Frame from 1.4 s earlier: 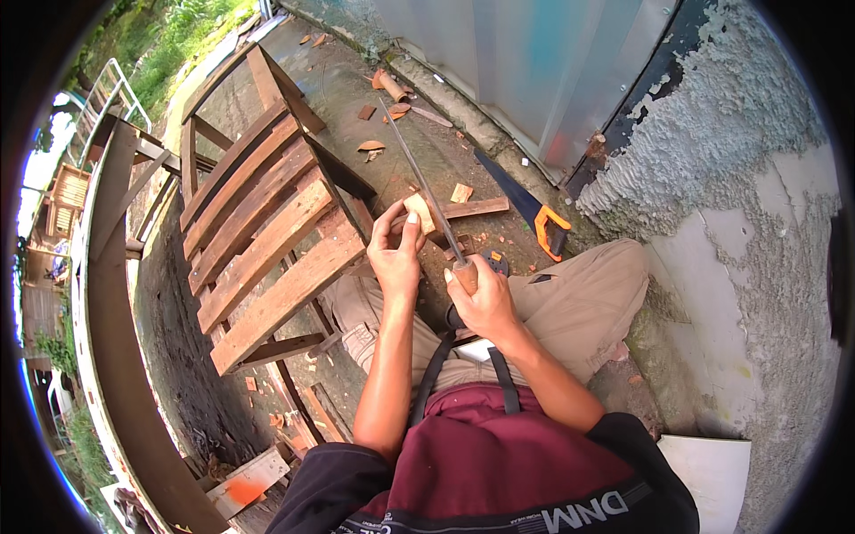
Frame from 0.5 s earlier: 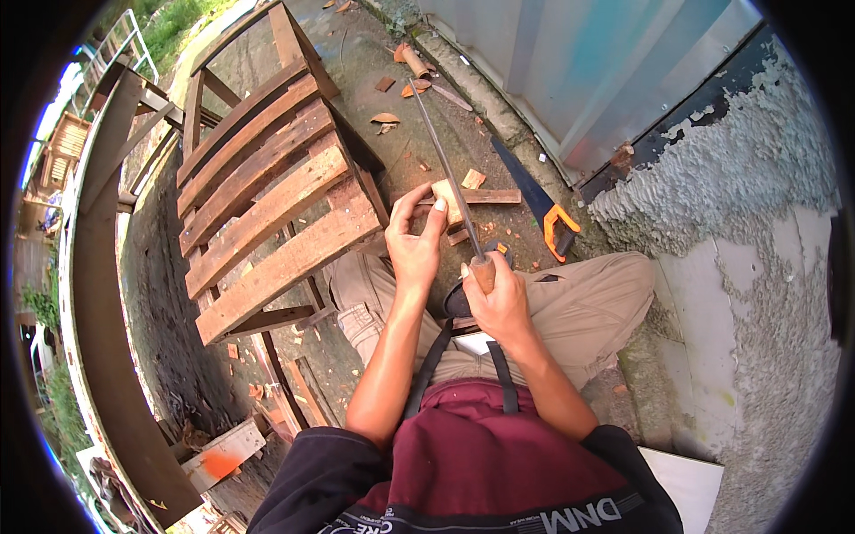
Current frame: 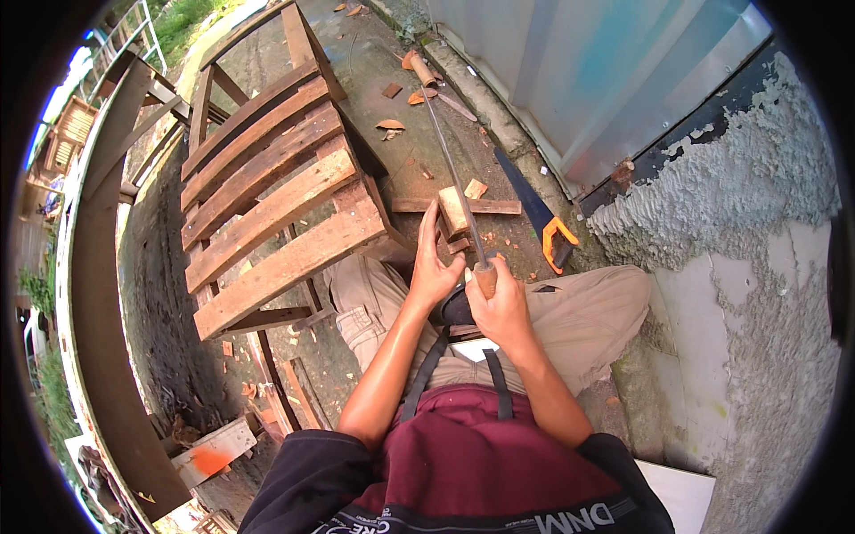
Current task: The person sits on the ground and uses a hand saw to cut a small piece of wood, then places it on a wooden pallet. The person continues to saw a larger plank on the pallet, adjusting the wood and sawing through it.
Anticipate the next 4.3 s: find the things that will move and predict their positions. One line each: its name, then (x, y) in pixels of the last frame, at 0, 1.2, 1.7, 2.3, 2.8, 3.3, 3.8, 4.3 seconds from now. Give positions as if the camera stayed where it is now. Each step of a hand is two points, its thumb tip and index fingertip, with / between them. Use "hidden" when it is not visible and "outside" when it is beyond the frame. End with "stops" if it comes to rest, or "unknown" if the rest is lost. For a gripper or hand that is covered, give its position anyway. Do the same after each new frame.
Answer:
machete with wooden handle: (457, 187) (465, 174) (466, 175) (469, 171) (472, 178) (487, 170) (494, 160) (476, 177)
thick wooden plank: (453, 218) (457, 217) (459, 213) (464, 212) (462, 209) (471, 209) (474, 203) (466, 211)
left hand: (461, 250)/(436, 201) (473, 248)/(442, 203) (472, 242)/(446, 199) (474, 239)/(455, 197) (472, 236)/(453, 193) (478, 255)/(433, 204) (485, 245)/(455, 195) (480, 241)/(460, 206)
right hand: (469, 273)/(479, 270) (474, 290)/(485, 285) (482, 288)/(492, 286) (485, 278)/(495, 278) (490, 268)/(497, 269) (496, 260)/(506, 258) (504, 288)/(513, 286) (497, 286)/(508, 283)

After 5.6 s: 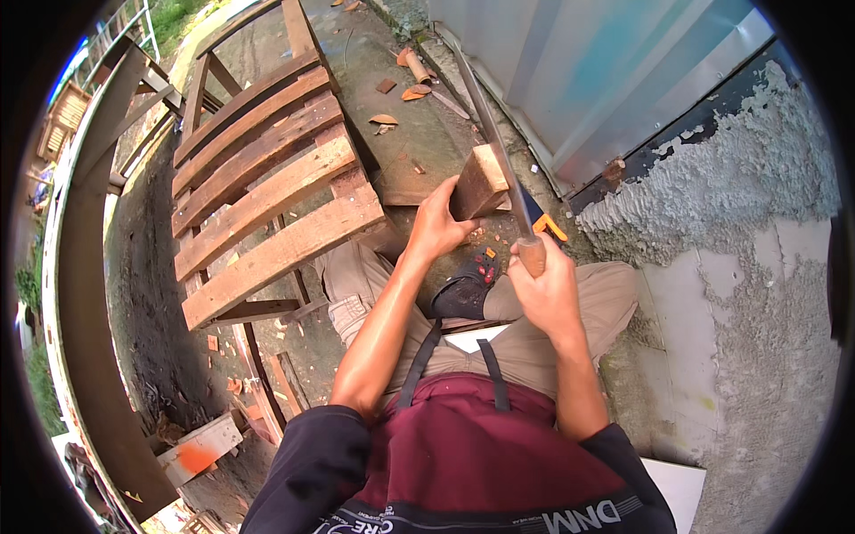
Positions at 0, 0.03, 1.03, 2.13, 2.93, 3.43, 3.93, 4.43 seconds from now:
machete with wooden handle: (496, 147) (502, 140) (455, 164) (474, 157) (482, 149) (514, 140) (456, 146) (475, 148)
thick wooden plank: (478, 184) (482, 180) (452, 197) (464, 191) (464, 185) (486, 179) (448, 171) (460, 186)
left hand: (478, 222)/(459, 178) (481, 222)/(461, 175) (474, 230)/(433, 179) (486, 218)/(451, 169) (482, 221)/(447, 169) (485, 218)/(466, 169) (469, 204)/(441, 165) (470, 230)/(422, 176)
right hand: (514, 259)/(518, 252) (520, 264)/(523, 254) (485, 260)/(490, 245) (510, 289)/(514, 273) (510, 268)/(516, 257) (528, 276)/(532, 265) (483, 241)/(489, 230) (485, 234)/(496, 228)

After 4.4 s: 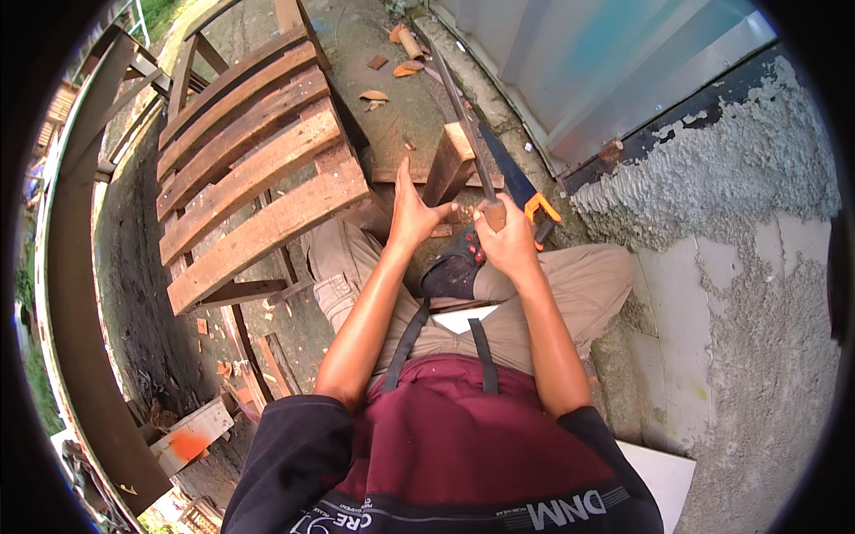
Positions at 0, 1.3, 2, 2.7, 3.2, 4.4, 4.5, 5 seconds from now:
machete with wooden handle: (465, 127) (456, 142) (479, 129) (468, 117) (516, 98) (448, 148) (450, 146) (458, 146)
thick wooden plank: (449, 166) (449, 170) (465, 164) (464, 160) (487, 124) (440, 164) (444, 172) (429, 194)
flat wood offcut: hidden hidden hidden hidden hidden (460, 136) (460, 144) (439, 174)
left hand: (459, 211)/(409, 155) (466, 213)/(423, 148) (473, 209)/(433, 152) (473, 203)/(430, 148) (496, 188)/(474, 128) (440, 189)/(418, 150) (427, 170)/(410, 141) (412, 180)/(399, 174)
right hand: (474, 216)/(485, 209) (472, 225)/(487, 224) (489, 216)/(502, 214) (480, 209)/(492, 207) (505, 218)/(520, 215) (458, 225)/(470, 225) (457, 228)/(470, 230) (460, 252)/(470, 261)

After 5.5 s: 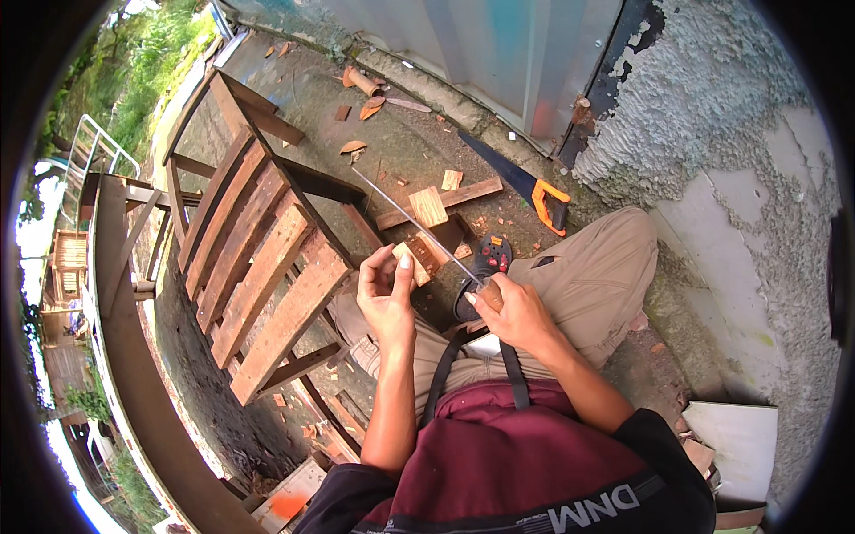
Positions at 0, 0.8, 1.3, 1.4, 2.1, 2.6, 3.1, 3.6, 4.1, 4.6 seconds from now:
machete with wooden handle: (419, 228) (469, 199) (470, 201) (470, 199) (481, 164) (453, 97) (426, 180) (415, 200) (411, 235) (417, 197)
thick wooden plank: (430, 250) (432, 253) (432, 250) (436, 250) (430, 216) (444, 218) (422, 239) stops
flat wood offcut: (427, 207) (457, 248) stops
left hand: (404, 258)/(393, 248) (374, 276)/(374, 258) (358, 247)/(364, 235) (362, 242)/(373, 232) (338, 198)/(393, 160) (417, 207)/(431, 182) (388, 232)/(393, 221) (395, 242)/(403, 240) stops
right hand: (471, 296)/(492, 296) (485, 265)/(503, 275) (485, 264)/(503, 274) (485, 263)/(503, 273) (485, 261)/(499, 255) (444, 202)/(466, 182) (442, 269)/(454, 253) (449, 307)/(467, 304) (456, 315)/(470, 307) (462, 317)/(478, 310)

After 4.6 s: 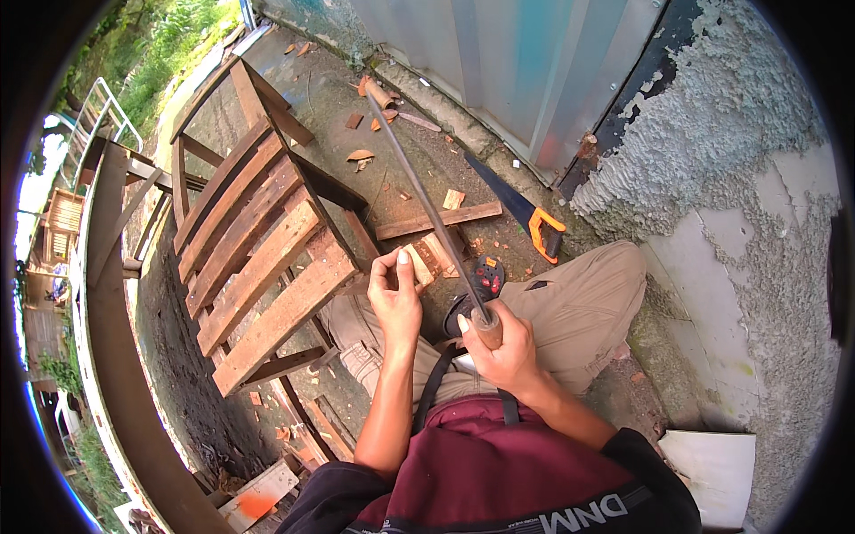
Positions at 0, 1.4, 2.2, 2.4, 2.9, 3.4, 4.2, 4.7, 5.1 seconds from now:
machete with wooden handle: (430, 211) (454, 214) (433, 256) (445, 212) (435, 262) (467, 212) (464, 252) (431, 251) (440, 238)
left hand: (401, 254)/(408, 257) (398, 249)/(404, 254) (396, 248)/(401, 255) (391, 249)/(397, 255) (398, 248)/(401, 256) (399, 249)/(403, 258) (409, 249)/(413, 260) (392, 253)/(396, 263) (380, 252)/(386, 261)
right hand: (461, 329)/(476, 325) (475, 334)/(486, 328) (474, 331)/(482, 323) (470, 331)/(480, 324) (476, 341)/(487, 334) (482, 331)/(495, 331) (479, 333)/(489, 328) stops

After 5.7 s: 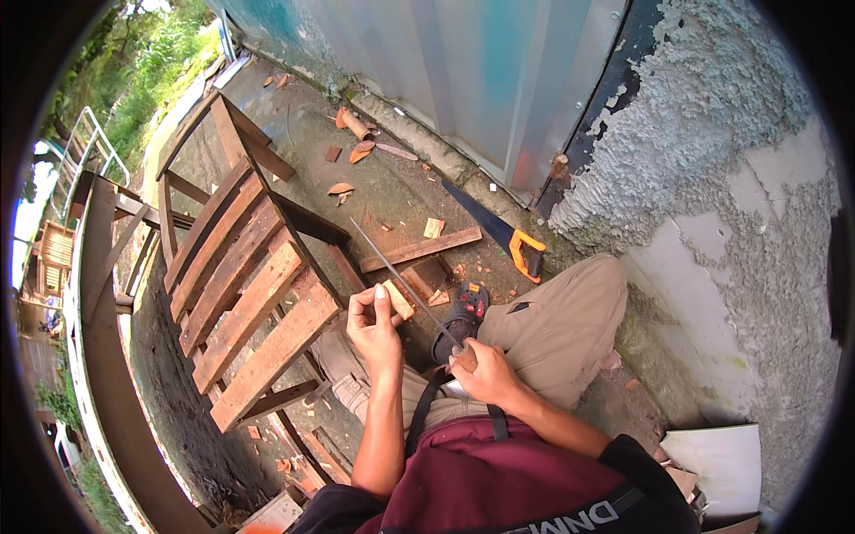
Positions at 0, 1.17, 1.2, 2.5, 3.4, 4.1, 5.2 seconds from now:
machete with wooden handle: (406, 286) (411, 265) (419, 287) (411, 264) (404, 272) (401, 272) (382, 288)

